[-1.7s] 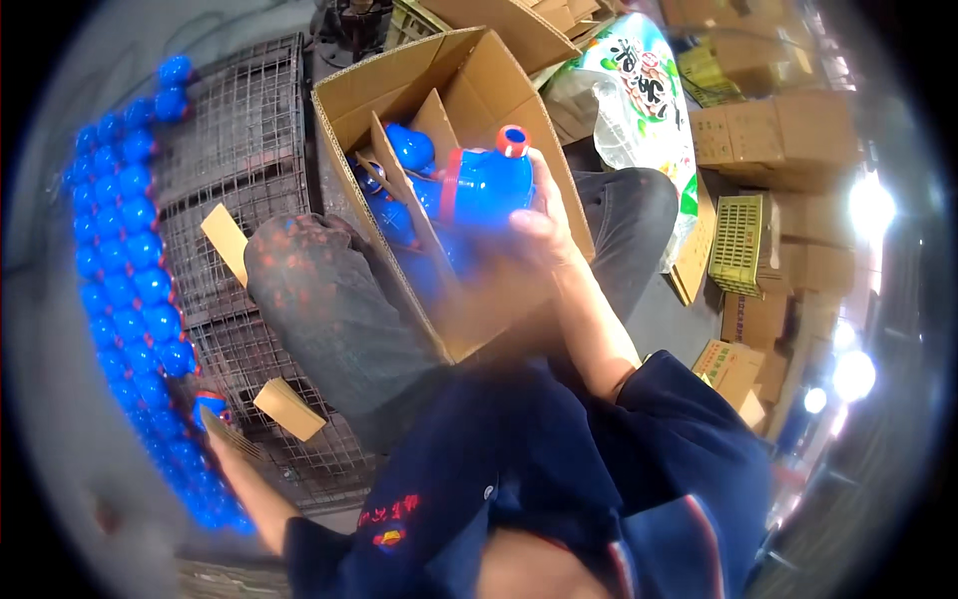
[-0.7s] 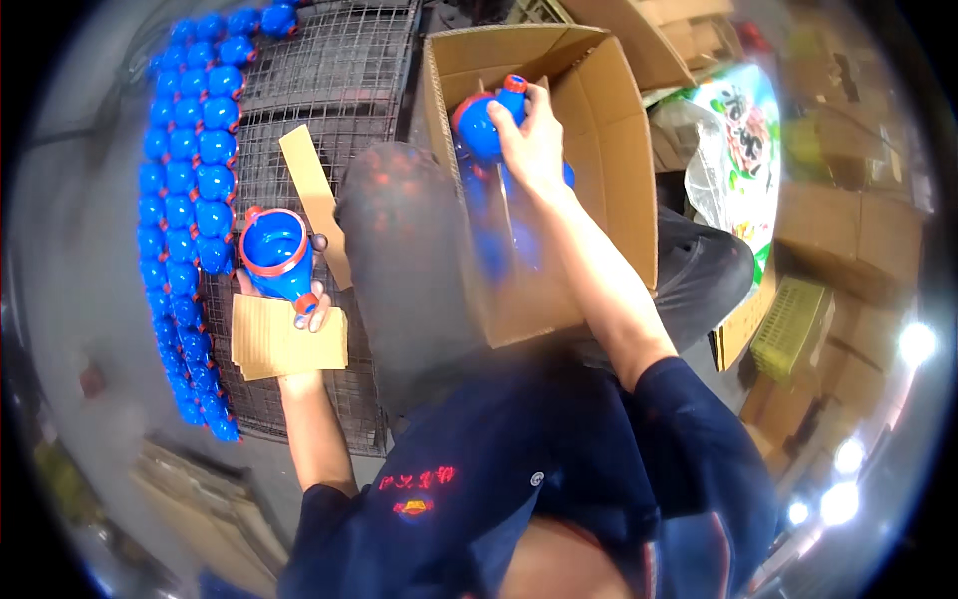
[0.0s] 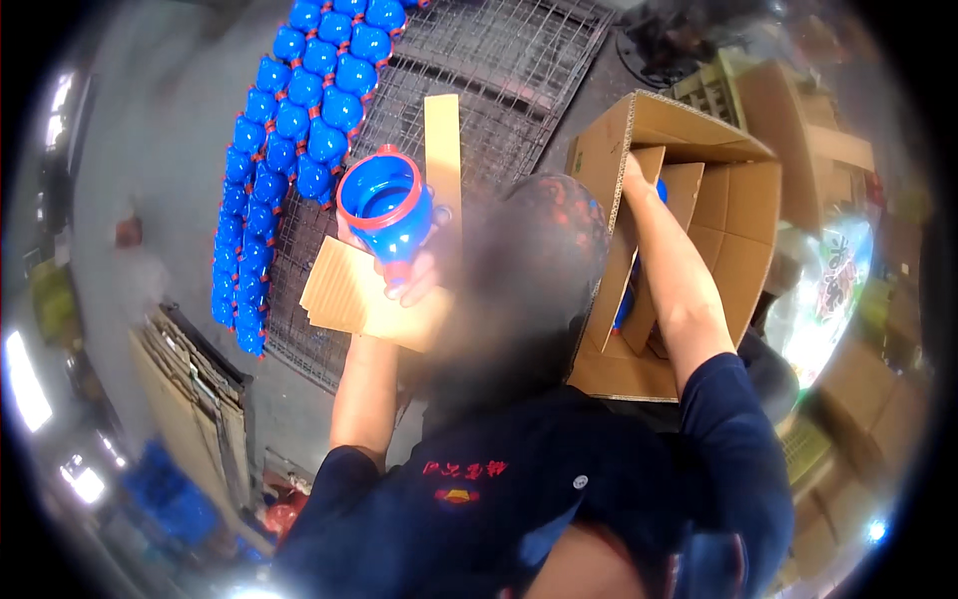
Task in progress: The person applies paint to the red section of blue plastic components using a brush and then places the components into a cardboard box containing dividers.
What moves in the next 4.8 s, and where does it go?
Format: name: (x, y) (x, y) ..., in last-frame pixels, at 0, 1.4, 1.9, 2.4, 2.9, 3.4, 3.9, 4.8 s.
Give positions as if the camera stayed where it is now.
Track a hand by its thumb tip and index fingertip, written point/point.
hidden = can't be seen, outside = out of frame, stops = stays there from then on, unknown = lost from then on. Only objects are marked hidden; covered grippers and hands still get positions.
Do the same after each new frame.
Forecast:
blue component with red rims: (388, 207) (682, 170) (682, 184) (682, 198) stops
stack of small cardboard pieces: (371, 297) (457, 24) (411, 272) (385, 261) (353, 247) (315, 230) (481, 318) (516, 445)
long cardboard strip: (443, 162) (443, 162) (443, 162) (470, 132) (286, 195) (326, 127) (678, 146) (572, 273)
bunch of long cardboard strips: hidden hidden hidden (824, 159) (824, 159) (786, 111) hidden (642, 274)
left hand: (353, 211)/(431, 196) outside (407, 226)/(398, 226) (415, 209)/(390, 210) (315, 200)/(315, 207) (312, 163)/(319, 146) (568, 167)/(584, 118) (579, 387)/(591, 337)
right hand: (601, 158)/(609, 149) (680, 176)/(691, 172) (650, 188)/(655, 180) (860, 227)/(852, 219) (811, 154)/(820, 139) (780, 111)/(786, 94) (909, 258)/(917, 251) (638, 322)/(632, 294)

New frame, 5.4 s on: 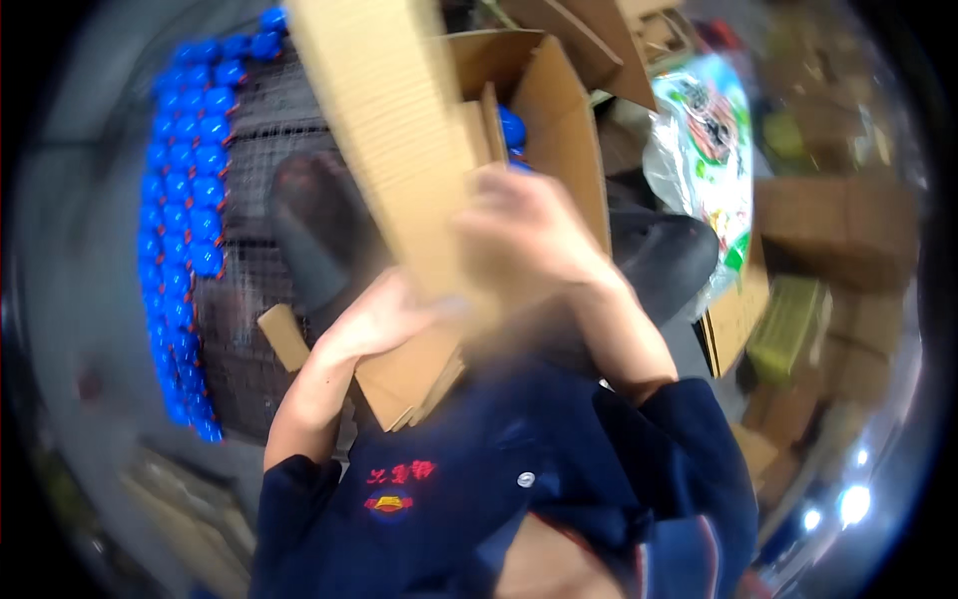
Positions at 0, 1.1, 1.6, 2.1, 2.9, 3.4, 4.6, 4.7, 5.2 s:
blue component with red rims: (207, 261) (224, 267) (250, 234) (426, 200) (480, 261) hidden (454, 239) stops
blue component with red rims: (205, 226) (205, 226) (205, 226) (214, 237) (276, 267) (398, 203) (505, 240) stops
blue component with red rims: (207, 192) (207, 192) (207, 192) (207, 192) (207, 192) (207, 192) (219, 221) (231, 227) (473, 174)
stack of small cardboard pieces: (410, 377) (248, 329) (241, 277) (226, 298) (297, 388) (368, 376) (253, 342) (266, 358) (404, 327)
long cardboard strip: (386, 142) hidden (433, 159) stops
bunch of long cardboard strips: (404, 135) (468, 141) stops
left hand: (450, 296)/(451, 254) (227, 294)/(241, 293) (221, 250)/(232, 254) (202, 274)/(212, 255) (305, 321)/(308, 299) (388, 281)/(388, 258) (226, 270)/(250, 280) (236, 284)/(268, 298) (376, 278)/(428, 285)
right hand: (488, 201)/(486, 172) (270, 225)/(266, 181) (286, 168)/(265, 200) (496, 157)/(454, 159) (444, 234)/(452, 223) (415, 283)/(423, 164) (442, 174)/(450, 133) (338, 231)/(344, 126) (465, 240)/(504, 169)

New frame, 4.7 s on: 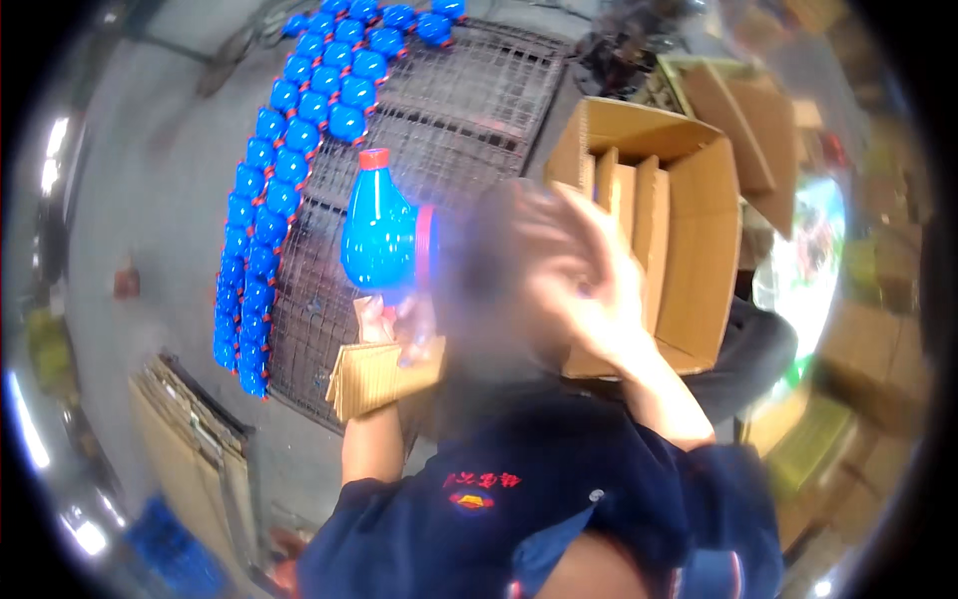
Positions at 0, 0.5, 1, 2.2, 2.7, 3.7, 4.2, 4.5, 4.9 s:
blue component with red rims: (386, 237) (677, 289) (653, 287) (665, 304) stops
blue component with red rims: hidden hidden hidden hidden hidden (263, 377) (337, 381) (382, 340) (405, 342)
stack of small cardboard pieces: (385, 376) (531, 377) (519, 392) (598, 170) (636, 187) (292, 397) (374, 440) (306, 396) (311, 384)
left hand: (367, 292)/(400, 316) (521, 326)/(560, 342) (504, 390)/(545, 370) (629, 136)/(620, 125) (655, 160)/(638, 140) (273, 386)/(265, 397) (338, 408)/(357, 404) (286, 375)/(294, 368) (288, 361)/(293, 372)
right hand: (531, 291)/(562, 188) (637, 329)/(706, 294) (648, 310)/(663, 288) (670, 194)/(688, 173) (679, 193)/(674, 171) (605, 172)/(599, 133) (342, 341)/(343, 344) (361, 292)/(351, 316) (406, 280)/(377, 314)

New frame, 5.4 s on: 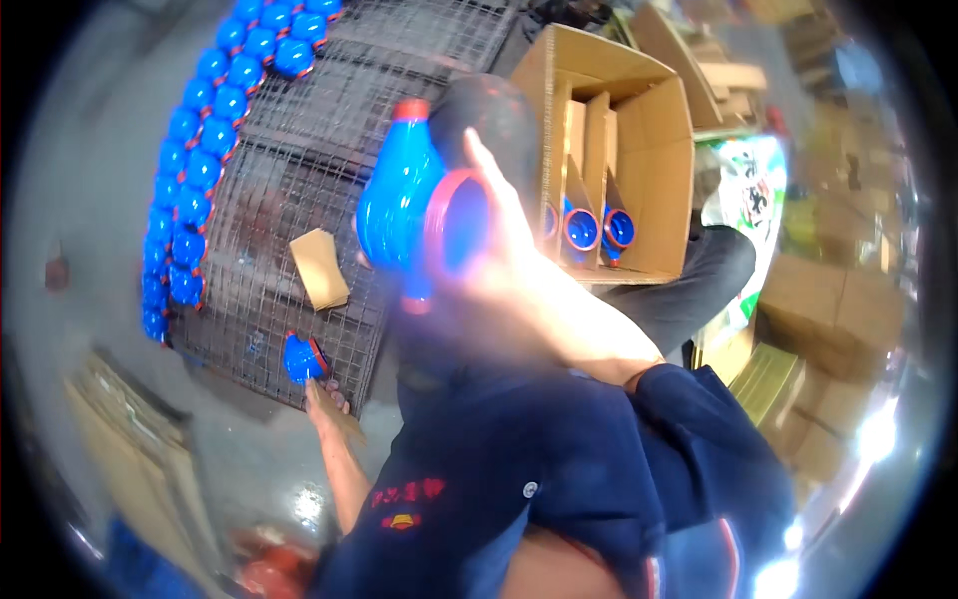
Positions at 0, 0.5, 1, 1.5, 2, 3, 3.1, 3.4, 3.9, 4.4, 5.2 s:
blue component with red rims: (419, 210) (592, 137) (529, 156) (541, 156) (555, 157) stops
blue component with red rims: (304, 359) (328, 182) (432, 164) (577, 191) (585, 148) hidden hidden hidden (576, 172) stops
blue component with red rims: (186, 286) (186, 286) (186, 286) (186, 286) (198, 289) (231, 297) (234, 295) (286, 237) (601, 139) (611, 147) (613, 173)
stack of small cardboard pieces: (340, 415) (340, 331) (410, 311) (491, 282) (347, 278) (280, 356) (284, 358) (339, 364) (440, 315) (487, 80) (593, 37)
left hand: (307, 379)/(325, 384) (314, 249)/(339, 265) (404, 237)/(426, 254) (499, 217)/(511, 245) (340, 209)/(359, 204) (237, 325)/(253, 317) (244, 325)/(260, 318) (303, 297)/(343, 298) (412, 276)/(445, 271) (481, 36)/(506, 50) outside
right hand: (474, 135)/(402, 160) (601, 110)/(607, 98) (542, 115)/(535, 108) (639, 161)/(603, 126) (576, 116)/(586, 117) (385, 157)/(382, 118) (342, 193)/(340, 149) (316, 274)/(311, 192) (576, 217)/(638, 144) (606, 169)/(625, 150) (515, 122)/(519, 115)

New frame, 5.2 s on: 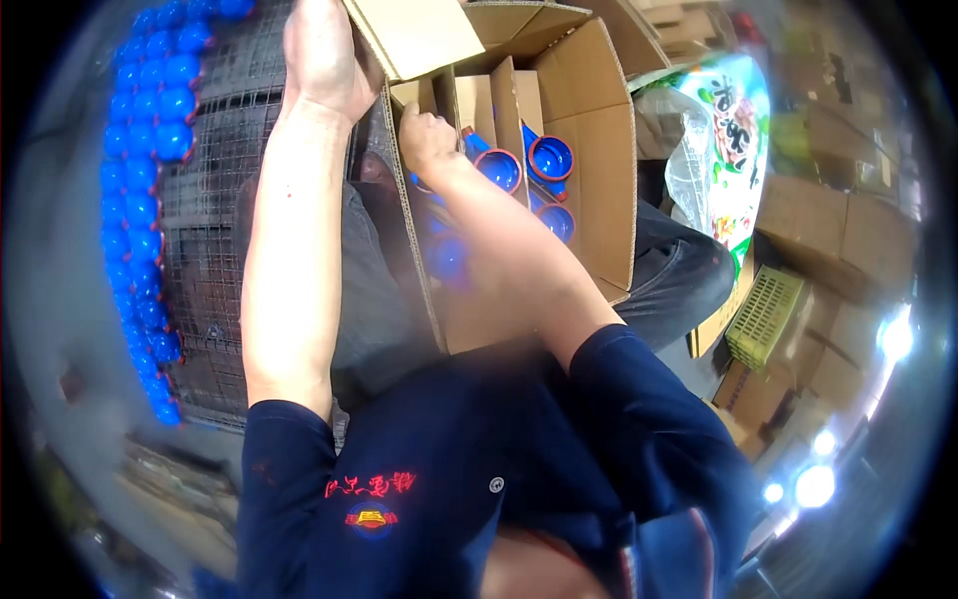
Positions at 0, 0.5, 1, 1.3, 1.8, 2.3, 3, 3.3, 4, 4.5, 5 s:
blue component with red rims: (172, 141) (172, 141) (172, 141) (172, 141) (170, 149) (161, 145) (431, 68) (484, 108) (569, 215) (436, 80) (426, 93)
blue component with red rims: (177, 103) (177, 103) (177, 103) (177, 103) (177, 103) (177, 103) (160, 129) (224, 166) (225, 220) (232, 288) (208, 300)
stack of small cardboard pieces: (416, 33) (425, 47) (545, 9) (542, 83) (531, 102) hidden hidden hidden hidden hidden hidden
left hand: outside outside (509, 45)/(471, 12) (198, 215)/(198, 193) (195, 158)/(209, 158) (180, 192)/(207, 189) (180, 127)/(188, 126) (237, 185)/(244, 197) (296, 260)/(263, 248) (203, 301)/(225, 255) (252, 325)/(175, 251)
right hand: (412, 125)/(417, 113) (516, 84)/(520, 71) (555, 56)/(561, 41) (560, 98)/(563, 78) (543, 136)/(546, 113) (290, 32)/(281, 26) (499, 31)/(437, 44) (542, 75)/(484, 83) (650, 156)/(566, 134) (429, 57)/(450, 45) (412, 88)/(425, 62)

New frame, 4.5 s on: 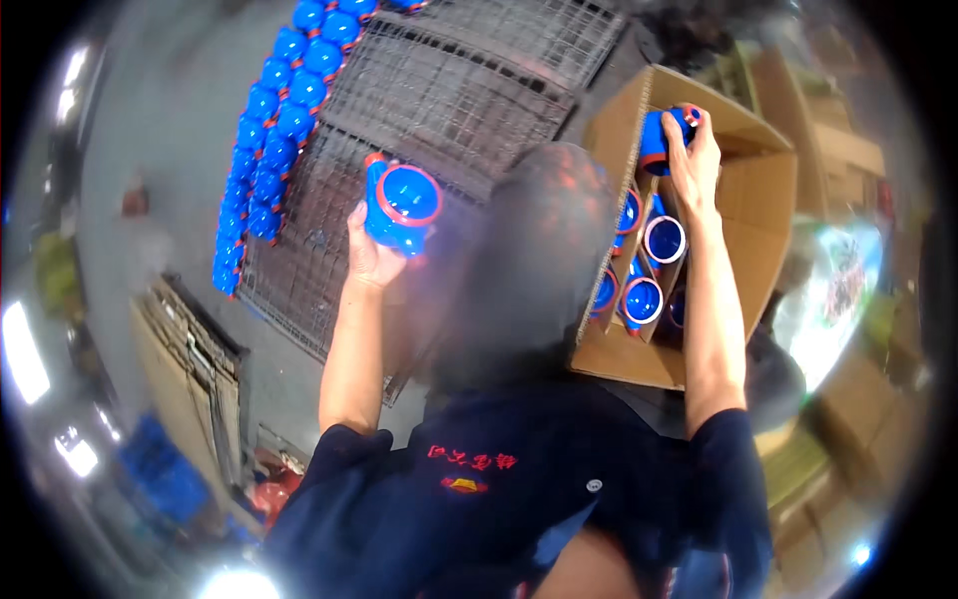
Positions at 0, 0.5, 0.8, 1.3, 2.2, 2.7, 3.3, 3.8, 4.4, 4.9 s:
blue component with red rims: (663, 138) (643, 140) (636, 156) stops
blue component with red rims: (401, 207) (409, 207) (462, 241) (748, 187) (672, 162) (682, 177) stops
blue component with red rims: outside outside outside outside (418, 19) (405, 154) (590, 296) (756, 190) (725, 191) (735, 235)
left hand: (360, 201)/(397, 173) (428, 254)/(379, 140) (473, 297)/(394, 127) (439, 64)/(416, 23) (395, 38)/(409, 48) (365, 209)/(392, 246) (534, 260)/(573, 299) (711, 76)/(711, 58) (675, 63)/(672, 41) (633, 64)/(636, 47)
right hand: (668, 116)/(682, 113) (635, 130)/(652, 114) (629, 217)/(644, 162) (782, 172)/(774, 159) (665, 149)/(680, 155) (643, 115)/(628, 82) (700, 306)/(676, 244) (764, 180)/(783, 178) (741, 195)/(757, 188) (693, 339)/(704, 340)

